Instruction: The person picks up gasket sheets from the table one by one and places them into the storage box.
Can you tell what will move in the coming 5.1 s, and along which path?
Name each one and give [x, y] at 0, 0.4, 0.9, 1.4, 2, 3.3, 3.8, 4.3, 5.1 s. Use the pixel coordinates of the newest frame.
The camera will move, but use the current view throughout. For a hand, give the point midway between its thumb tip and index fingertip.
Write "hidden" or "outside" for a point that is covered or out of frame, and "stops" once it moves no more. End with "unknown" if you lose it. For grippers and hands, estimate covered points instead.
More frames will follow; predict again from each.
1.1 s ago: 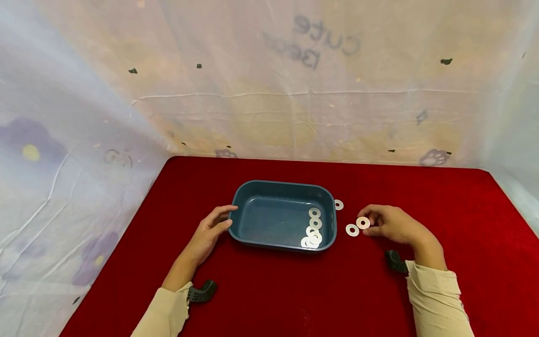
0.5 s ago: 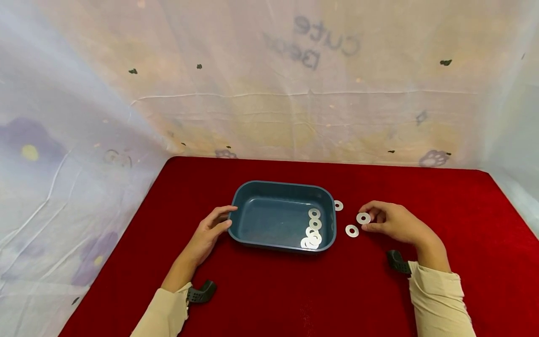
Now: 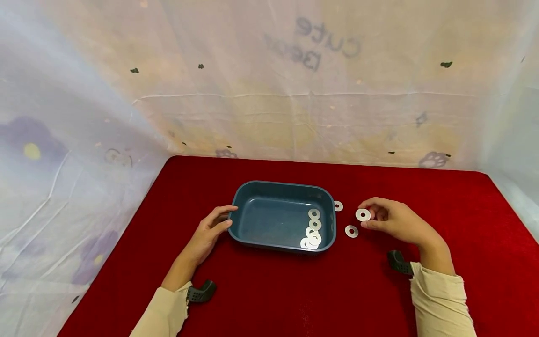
silver metal washer: [363, 214] [363, 210] [364, 206] [363, 204] [362, 204] [360, 203] [356, 203] [347, 204] [323, 216]
right hand: [359, 220] [358, 215] [359, 209] [357, 208] [356, 208] [354, 207] [351, 206] [341, 209] [318, 222]

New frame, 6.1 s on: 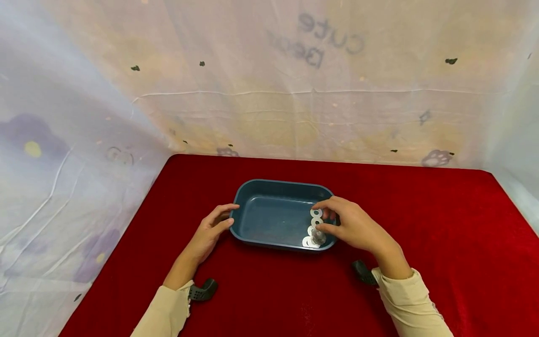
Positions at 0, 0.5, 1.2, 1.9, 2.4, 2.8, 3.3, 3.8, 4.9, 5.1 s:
silver metal washer: [339, 204] [339, 204] [342, 207] [347, 212] [347, 212] [347, 213] [349, 209] [354, 203] [359, 198] [360, 197]
right hand: [313, 221] [334, 205] [341, 215] [346, 213] [343, 214] [344, 215] [345, 213] [351, 205] [354, 199] [354, 199]

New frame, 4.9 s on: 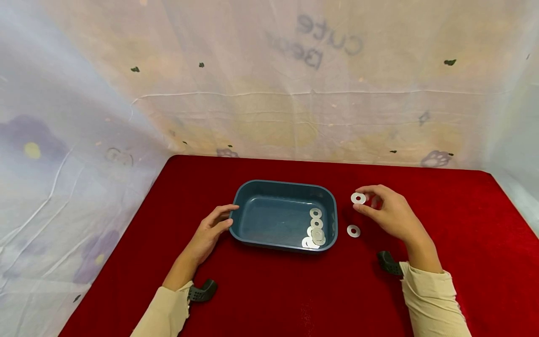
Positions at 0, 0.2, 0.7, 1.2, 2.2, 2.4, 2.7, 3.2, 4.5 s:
silver metal washer: [358, 198] [359, 197] [360, 196] [361, 196] [359, 197] [359, 196] [357, 196] [353, 196] [333, 203]
right hand: [353, 200] [353, 199] [354, 199] [356, 198] [354, 199] [354, 198] [352, 198] [348, 198] [328, 207]

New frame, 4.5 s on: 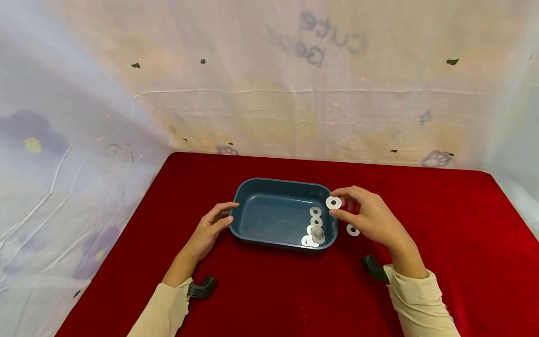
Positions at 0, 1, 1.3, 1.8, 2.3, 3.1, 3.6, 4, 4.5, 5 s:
silver metal washer: [334, 202] [318, 211] [314, 213] [302, 224] stops
right hand: [328, 206] [312, 215] [308, 218] [309, 217] [323, 210] [346, 211] [348, 226] [351, 230] stops

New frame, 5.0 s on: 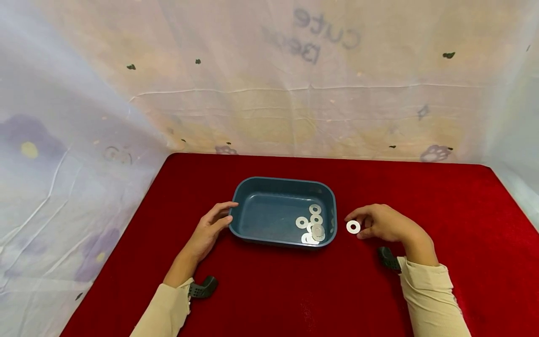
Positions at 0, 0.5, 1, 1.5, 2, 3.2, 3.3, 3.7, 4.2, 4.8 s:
silver metal washer: [353, 227] [354, 227] [353, 220] [356, 214] [357, 210] [363, 201] [362, 201] [360, 201] [352, 200] [339, 200]
right hand: [350, 230] [351, 231] [349, 225] [351, 219] [353, 215] [357, 206] [357, 205] [355, 205] [346, 203] [335, 204]

